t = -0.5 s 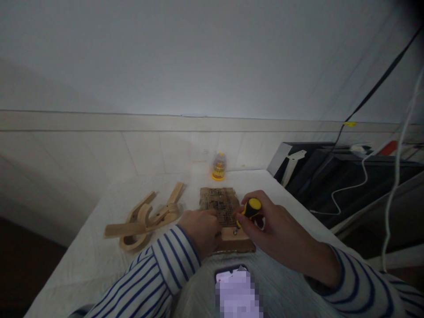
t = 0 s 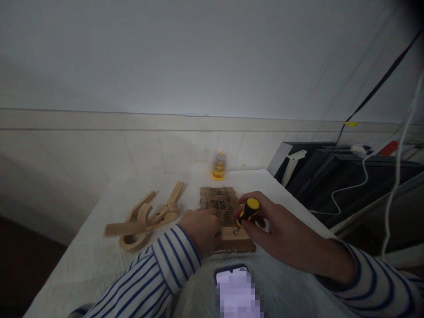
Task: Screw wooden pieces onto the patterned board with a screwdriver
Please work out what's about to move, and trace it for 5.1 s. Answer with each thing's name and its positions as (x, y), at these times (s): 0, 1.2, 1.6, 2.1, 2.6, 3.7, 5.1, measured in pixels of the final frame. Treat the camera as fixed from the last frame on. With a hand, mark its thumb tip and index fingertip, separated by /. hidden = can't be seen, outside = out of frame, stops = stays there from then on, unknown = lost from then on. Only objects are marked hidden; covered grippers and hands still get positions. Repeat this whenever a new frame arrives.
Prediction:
right hand: (244, 222)/(237, 210) (244, 218)/(246, 212) (244, 220)/(241, 192) (247, 217)/(244, 193) (246, 219)/(244, 195) (245, 223)/(239, 191) (247, 224)/(238, 196)

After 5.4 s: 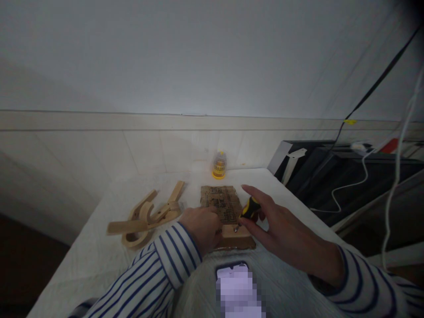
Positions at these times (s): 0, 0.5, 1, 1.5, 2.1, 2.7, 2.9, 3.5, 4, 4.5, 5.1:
right hand: (245, 220)/(240, 188) (245, 220)/(239, 195) (251, 222)/(242, 200) (246, 225)/(240, 202) (243, 223)/(242, 198) (249, 222)/(247, 195) (249, 223)/(246, 196) (245, 223)/(247, 195) (250, 226)/(248, 196) (249, 226)/(247, 202) (247, 223)/(252, 198)

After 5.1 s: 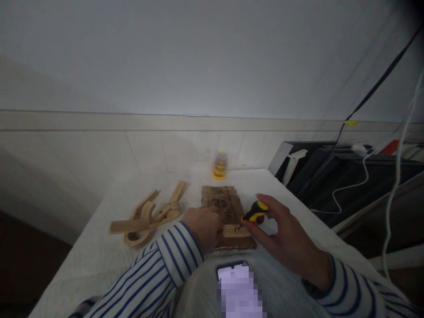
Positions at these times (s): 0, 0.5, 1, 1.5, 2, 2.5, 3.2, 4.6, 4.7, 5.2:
right hand: (248, 223)/(253, 198) (254, 224)/(256, 194) (251, 224)/(247, 196) (248, 224)/(249, 197) (251, 225)/(251, 193) (253, 224)/(249, 198) (251, 224)/(249, 197) (253, 227)/(247, 202) stops

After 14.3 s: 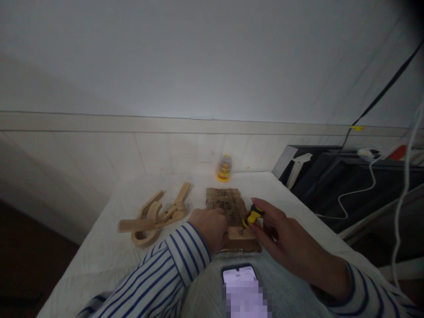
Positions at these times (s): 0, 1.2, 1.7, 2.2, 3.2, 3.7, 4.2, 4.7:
yellow and black screwdriver: (252, 216) (254, 215) (255, 212) (250, 215) (255, 214) (255, 210) (258, 208) (256, 205)
left hand: (228, 236)/(224, 238) (228, 236)/(225, 238) (227, 234)/(222, 237) (227, 235)/(223, 238) (230, 237)/(225, 233) (256, 223)/(253, 218) (260, 221)/(255, 221) (259, 219)/(254, 224)
right hand: (256, 228)/(248, 202) (253, 225)/(252, 199) (257, 224)/(257, 195) (254, 226)/(247, 201) (254, 225)/(252, 200) (265, 223)/(252, 200) (265, 214)/(258, 215) (259, 210)/(257, 212)

